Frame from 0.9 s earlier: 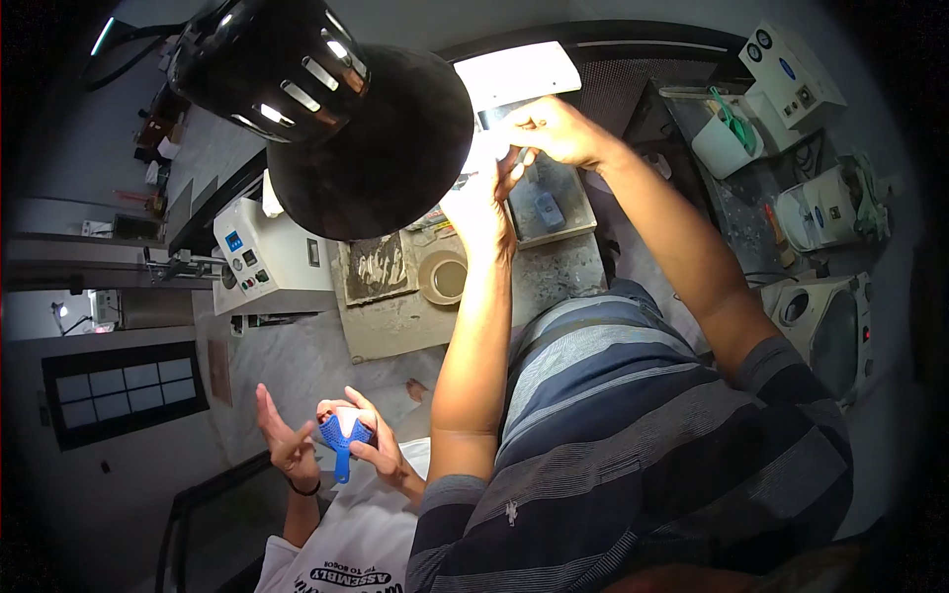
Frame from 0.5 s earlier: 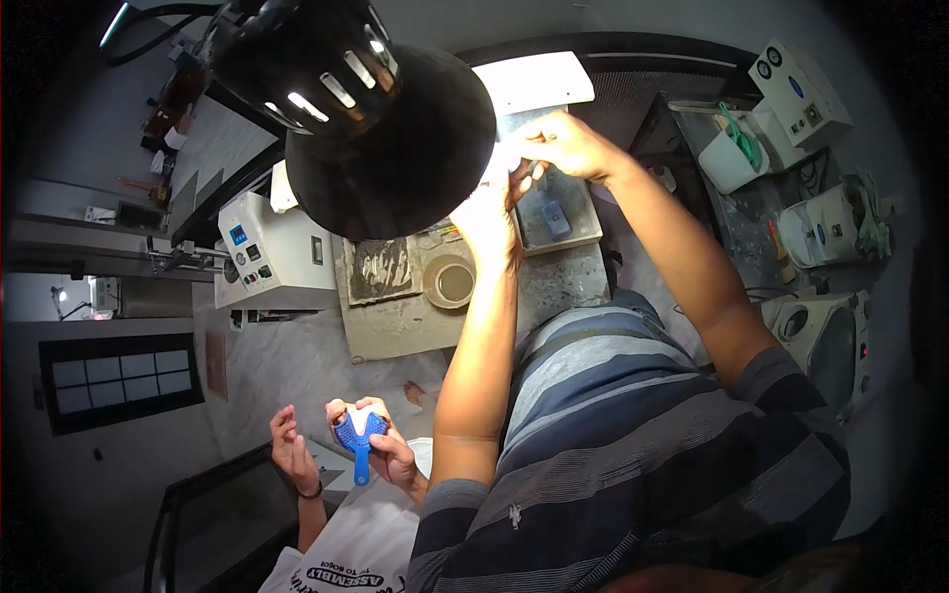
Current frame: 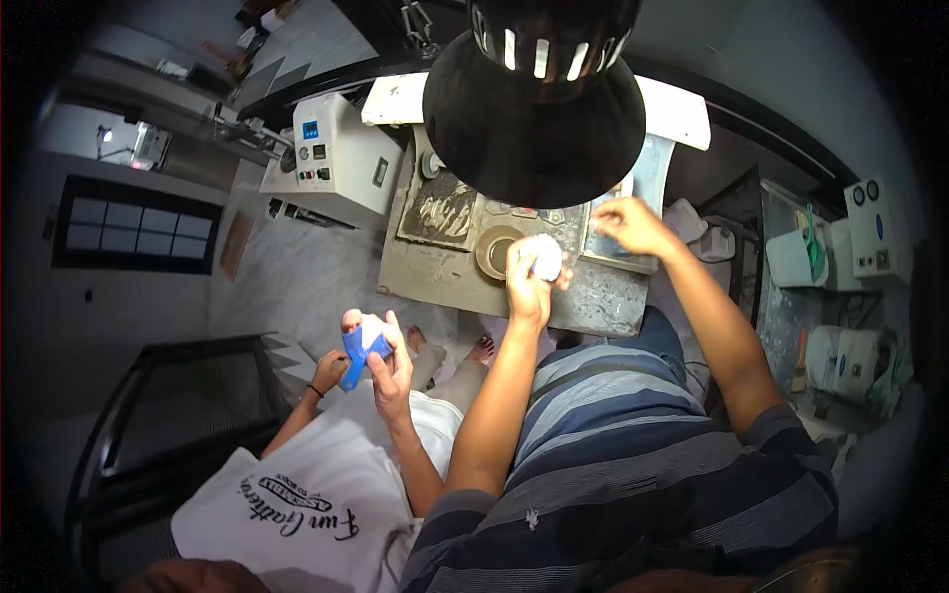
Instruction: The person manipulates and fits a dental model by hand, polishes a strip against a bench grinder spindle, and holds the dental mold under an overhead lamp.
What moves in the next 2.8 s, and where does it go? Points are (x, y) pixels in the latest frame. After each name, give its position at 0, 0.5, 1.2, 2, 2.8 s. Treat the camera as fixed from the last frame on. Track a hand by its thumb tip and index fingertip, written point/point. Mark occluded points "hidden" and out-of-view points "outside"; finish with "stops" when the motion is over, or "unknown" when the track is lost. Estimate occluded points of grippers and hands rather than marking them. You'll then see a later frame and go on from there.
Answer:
pink and blue dental model: (544, 258) (544, 382) (546, 406) (573, 399) (615, 410)
left hand: (530, 247)/(539, 237) (530, 371)/(531, 364) (532, 400)/(530, 389) (560, 393)/(559, 379) (615, 408)/(604, 389)
right hand: (593, 221)/(591, 213) (546, 220)/(519, 208) (572, 261)/(556, 239) (594, 133)/outside (661, 424)/(655, 373)

